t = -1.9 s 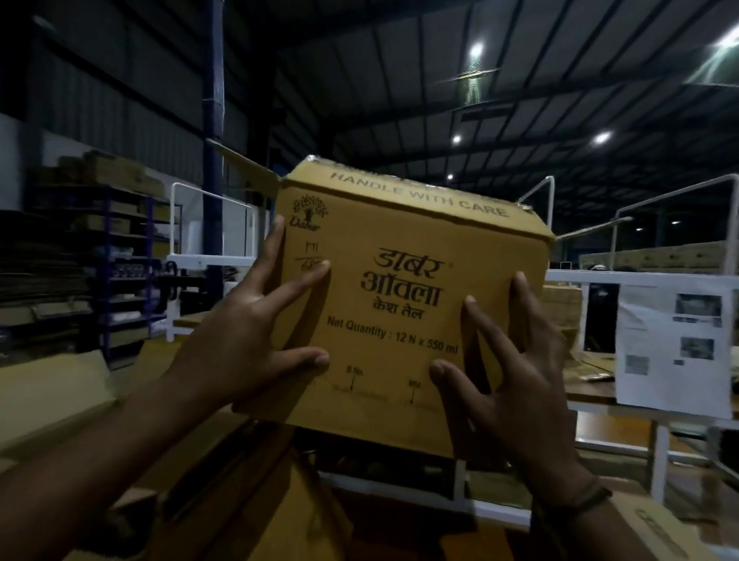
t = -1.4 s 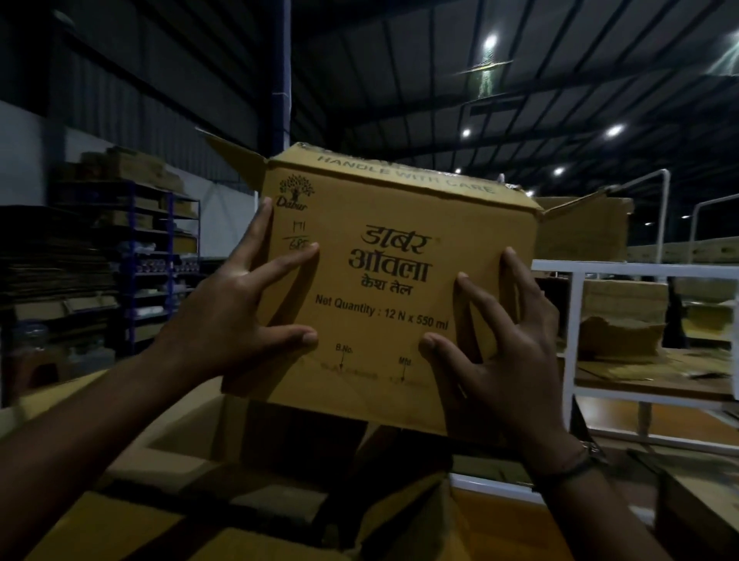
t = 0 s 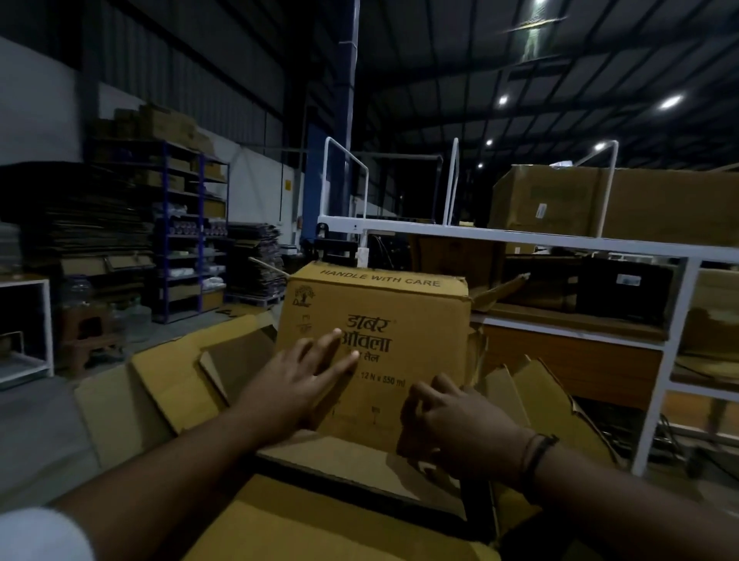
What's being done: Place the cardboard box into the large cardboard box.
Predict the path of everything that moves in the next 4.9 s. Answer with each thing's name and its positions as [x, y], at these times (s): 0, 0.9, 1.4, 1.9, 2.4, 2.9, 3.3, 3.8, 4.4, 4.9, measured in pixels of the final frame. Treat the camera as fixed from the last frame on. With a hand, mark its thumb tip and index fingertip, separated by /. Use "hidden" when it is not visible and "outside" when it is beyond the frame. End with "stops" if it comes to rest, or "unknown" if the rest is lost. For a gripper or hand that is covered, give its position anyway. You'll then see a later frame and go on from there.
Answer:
yellow-brown Dabur cardboard box: [369, 353] [376, 384] [370, 395] [358, 420] [351, 417] [354, 417] [354, 417] [350, 417] [357, 412] [370, 378]
left hand: [322, 416]/[351, 347] [355, 387]/[346, 360] [354, 380]/[327, 393] [325, 409]/[301, 405] [320, 412]/[298, 404] [316, 409]/[291, 394] [311, 413]/[286, 403] [312, 410]/[289, 398] [313, 406]/[287, 398] [353, 365]/[320, 350]
right hand: [433, 451]/[410, 422] [422, 385]/[426, 360] [409, 425]/[409, 428] [423, 464]/[433, 434] [408, 428]/[426, 416] [403, 420]/[429, 376] [416, 433]/[439, 385] [404, 434]/[427, 416] [374, 434]/[393, 431] [393, 401]/[418, 402]

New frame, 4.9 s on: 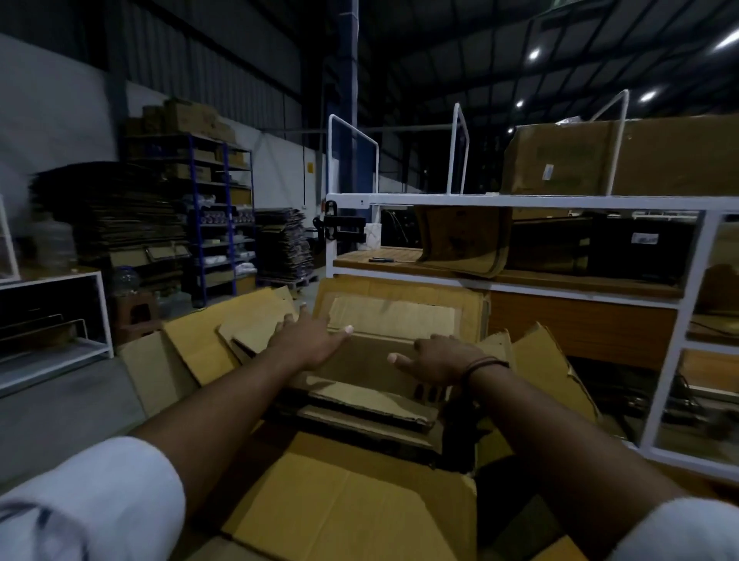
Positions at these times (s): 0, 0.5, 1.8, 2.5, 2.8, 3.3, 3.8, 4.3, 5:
left hand: [351, 327]/[325, 316] [502, 288]/[462, 276] outside outside outside outside/[683, 489] [731, 516]/[663, 456] [736, 511]/[679, 478] outside
right hand: [388, 357]/[415, 360] [515, 298]/[539, 284] outside outside outside outside outside outside outside

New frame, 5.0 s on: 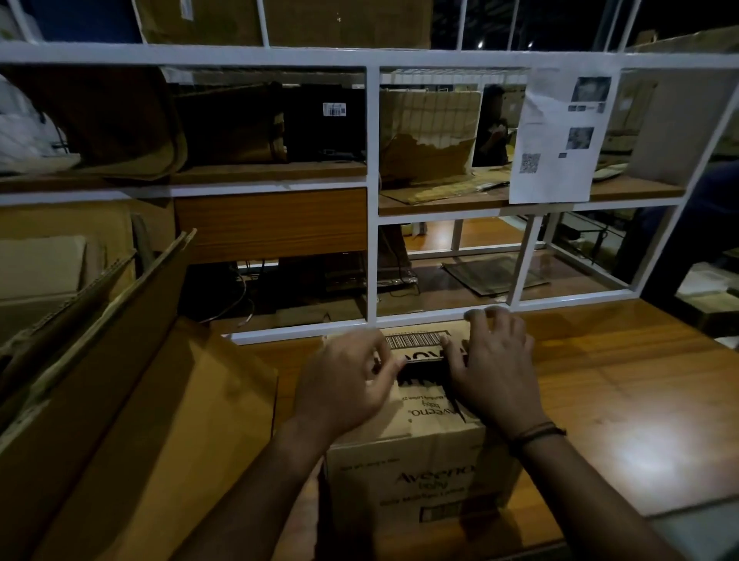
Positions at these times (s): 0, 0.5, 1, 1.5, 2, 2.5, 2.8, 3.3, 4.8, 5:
small Aveeno baby cardboard box: [416, 428] [415, 426] [427, 433] [421, 430] [423, 431] [415, 430] [409, 428] [405, 423] [407, 396] [416, 392]
left hand: [400, 356]/[385, 357] [402, 351]/[380, 302] [400, 355]/[377, 324] [398, 355]/[376, 320] [351, 289]/[360, 282] [345, 354]/[352, 342] [298, 335]/[345, 334] [336, 354]/[345, 352] [372, 403]/[376, 383] [372, 424]/[372, 389]
right hand: [448, 339]/[467, 320] [433, 355]/[446, 358] [385, 398]/[380, 391] [464, 366]/[476, 344] [476, 365]/[480, 372] [481, 347]/[480, 349] [495, 338]/[501, 326] [503, 354]/[510, 342] [489, 364]/[475, 395] [451, 424]/[433, 396]

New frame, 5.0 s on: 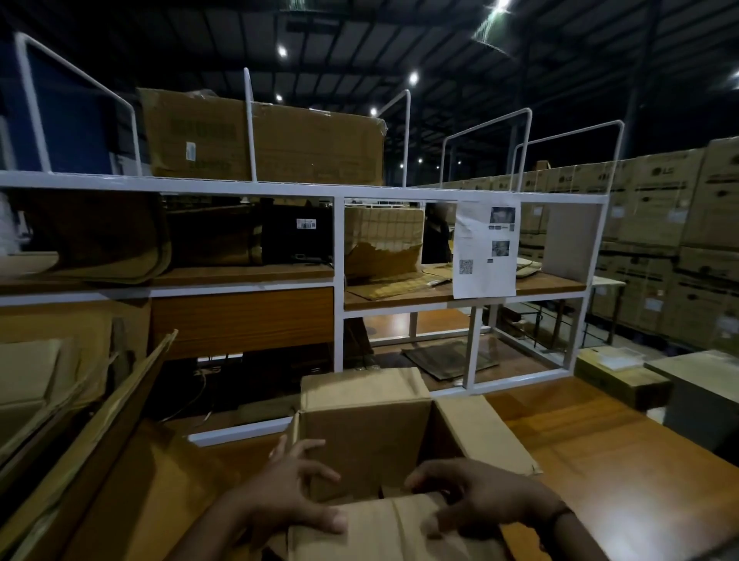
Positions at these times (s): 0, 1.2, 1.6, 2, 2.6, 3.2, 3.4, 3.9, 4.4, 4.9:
small Aveeno baby cardboard box: [387, 480] [364, 470] [363, 478] [362, 478] [361, 480] [359, 471] [358, 468] [359, 468] [360, 469] [362, 479]
left hand: [348, 517]/[345, 483] [345, 486]/[327, 472] [343, 488]/[325, 467] [343, 491]/[322, 467] [341, 485]/[327, 452] [259, 454]/[265, 457] [309, 460]/[291, 445] [319, 491]/[298, 435] [311, 517]/[279, 466] [341, 527]/[317, 443]
right hand: [421, 509]/[403, 483] [379, 481]/[391, 449] [380, 480]/[391, 448] [372, 516]/[389, 446] [387, 546]/[407, 443] [430, 411]/[441, 387] [401, 426]/[415, 389] [398, 465]/[412, 420] [406, 503]/[430, 454] [396, 505]/[413, 437]

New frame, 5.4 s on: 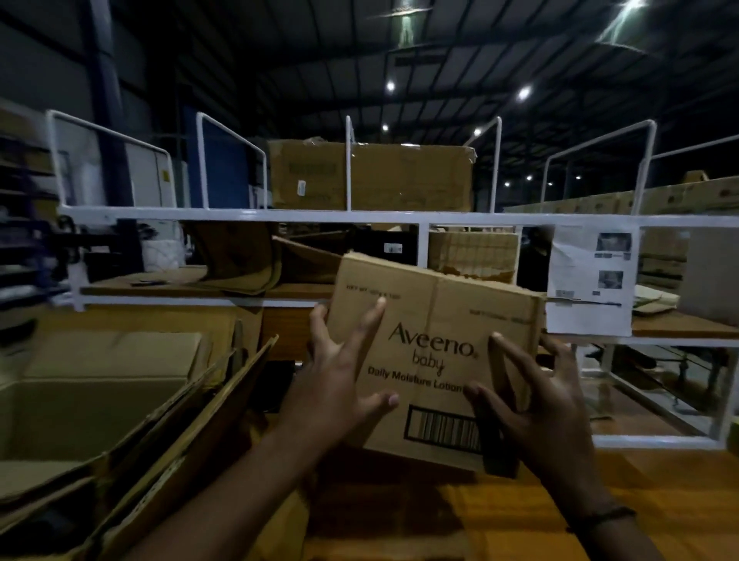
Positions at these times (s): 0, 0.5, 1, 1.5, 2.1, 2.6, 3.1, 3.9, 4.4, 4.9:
small Aveeno baby cardboard box: [430, 364] [266, 270] outside outside [0, 368] [14, 375] outside outside outside [13, 414]
left hand: [398, 396]/[380, 298] [204, 309]/[193, 178] outside outside outside outside outside outside outside outside
right hand: [476, 393]/[495, 338] [331, 305]/[357, 246] [22, 304]/[57, 230] [25, 398]/[77, 304] [15, 450]/[81, 394] [41, 445]/[77, 421] [14, 390]/[28, 303] outside/[53, 380] outside/[53, 431] outside/[77, 433]

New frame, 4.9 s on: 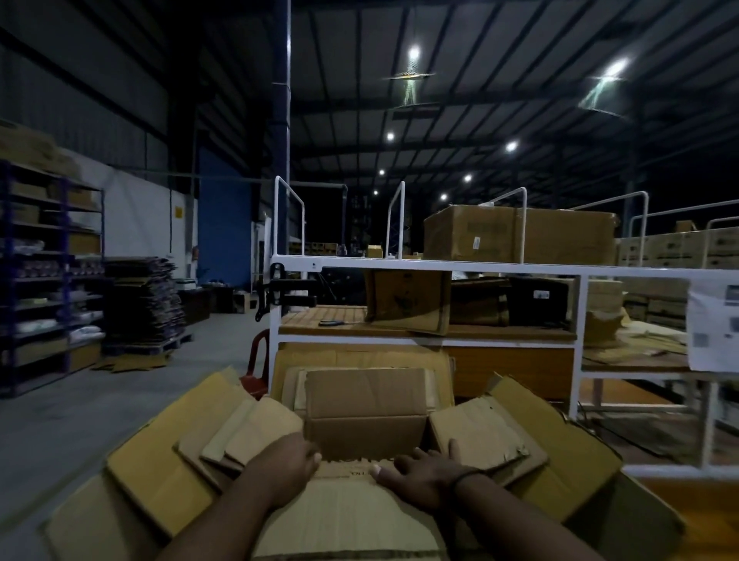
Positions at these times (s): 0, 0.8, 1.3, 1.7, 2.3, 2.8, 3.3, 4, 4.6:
left hand: [320, 451]/[311, 470] [289, 401]/[296, 389] [329, 431]/[334, 447] [369, 467]/[337, 463] [363, 461]/[322, 459] [356, 454]/[322, 460] [354, 456]/[317, 455] [356, 466]/[315, 452] [352, 459]/[317, 457]
right hand: [370, 467]/[394, 461] [432, 402]/[426, 399] [396, 460]/[402, 473] [391, 467]/[416, 455] [376, 448]/[401, 431] [360, 435]/[385, 406] [384, 420]/[414, 415] [397, 444]/[435, 421] [356, 462]/[383, 498]

